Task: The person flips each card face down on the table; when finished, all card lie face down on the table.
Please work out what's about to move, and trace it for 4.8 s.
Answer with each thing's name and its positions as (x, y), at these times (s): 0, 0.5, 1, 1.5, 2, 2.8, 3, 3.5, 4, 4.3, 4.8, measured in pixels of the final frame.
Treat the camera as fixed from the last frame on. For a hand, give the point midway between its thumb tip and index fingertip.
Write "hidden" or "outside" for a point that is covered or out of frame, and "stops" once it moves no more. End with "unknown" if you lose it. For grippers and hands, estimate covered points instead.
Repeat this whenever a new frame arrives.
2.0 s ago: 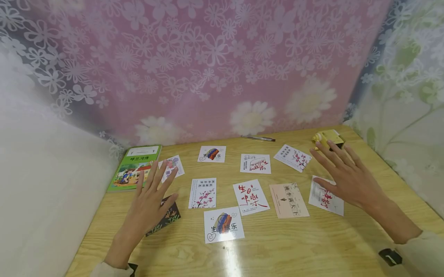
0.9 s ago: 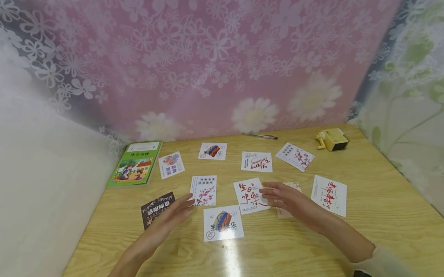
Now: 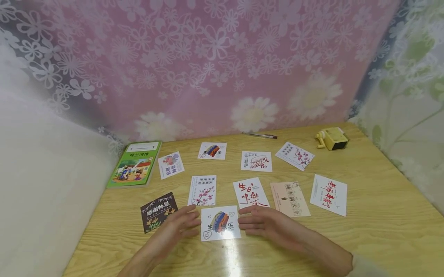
white birthday card with colorful cake and heart doodle: (221, 222) (216, 225) (217, 219) (214, 217) (212, 218) (213, 223) (214, 223) (217, 227) stops
left hand: (200, 210) (207, 217) (205, 213) (199, 212) (198, 211) (200, 224) (200, 225) (199, 222) (219, 201) (224, 190) (231, 184)
right hand: (251, 211) (247, 216) (239, 220) (238, 217) (236, 215) (237, 215) (237, 213) (242, 212) (262, 191) (270, 185) (268, 185)

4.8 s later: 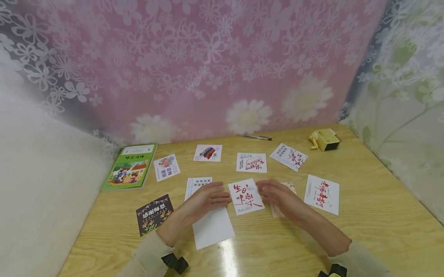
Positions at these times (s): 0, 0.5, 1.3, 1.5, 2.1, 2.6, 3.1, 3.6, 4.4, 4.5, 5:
white birthday card with large red Chinese calligraphy: (246, 196) (247, 196) (248, 191) (249, 190) (245, 188) (242, 190) (240, 191) (244, 195) (243, 192) (244, 192) (239, 189)
left hand: (227, 185) (227, 184) (234, 185) (234, 185) (233, 187) (231, 188) stops

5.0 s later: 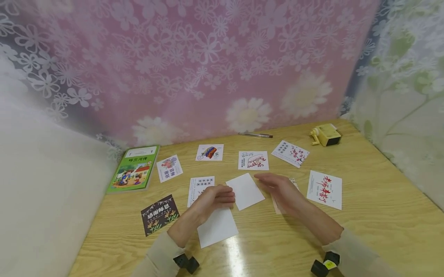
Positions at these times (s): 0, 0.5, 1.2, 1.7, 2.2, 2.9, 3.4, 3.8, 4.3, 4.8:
peach card with dark Chinese lettering: (287, 196) (287, 196) (287, 196) (289, 197) (290, 194) (290, 191) (285, 184) (283, 180) (296, 195) (296, 194)
left hand: (234, 189) (258, 186) (272, 186) (274, 187) (273, 185) (279, 188) (276, 183) (271, 180) (277, 185) (281, 185)
right hand: (264, 176) (288, 171) (305, 176) (304, 178) (306, 178) (307, 179) (302, 186) (303, 182) (302, 182) (313, 179)

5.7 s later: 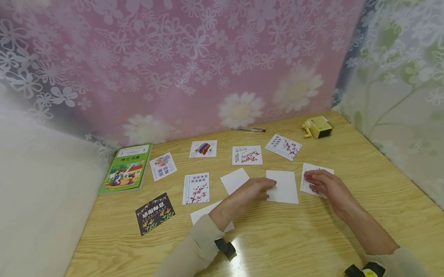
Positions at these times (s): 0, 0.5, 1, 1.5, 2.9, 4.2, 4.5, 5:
left hand: (279, 183) (284, 175) (305, 170) (312, 170) stops
right hand: (311, 173) (330, 163) (344, 169) (349, 174) (341, 175) (345, 178) stops

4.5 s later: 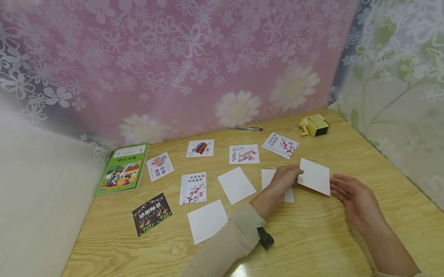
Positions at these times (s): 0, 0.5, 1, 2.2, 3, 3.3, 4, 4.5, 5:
left hand: (307, 169) (308, 169) (308, 171) (277, 150) stops
right hand: (342, 177) (344, 178) (342, 181) (301, 135) (296, 138) (298, 142) (298, 135) (299, 132) (300, 138)

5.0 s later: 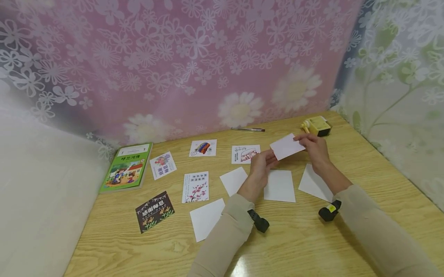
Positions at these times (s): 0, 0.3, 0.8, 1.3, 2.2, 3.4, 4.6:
left hand: (279, 151) (279, 152) (279, 153) (280, 154) (281, 154) (237, 148) (234, 149)
right hand: (302, 139) (304, 140) (304, 142) (304, 144) (300, 146) (268, 148) (263, 145)

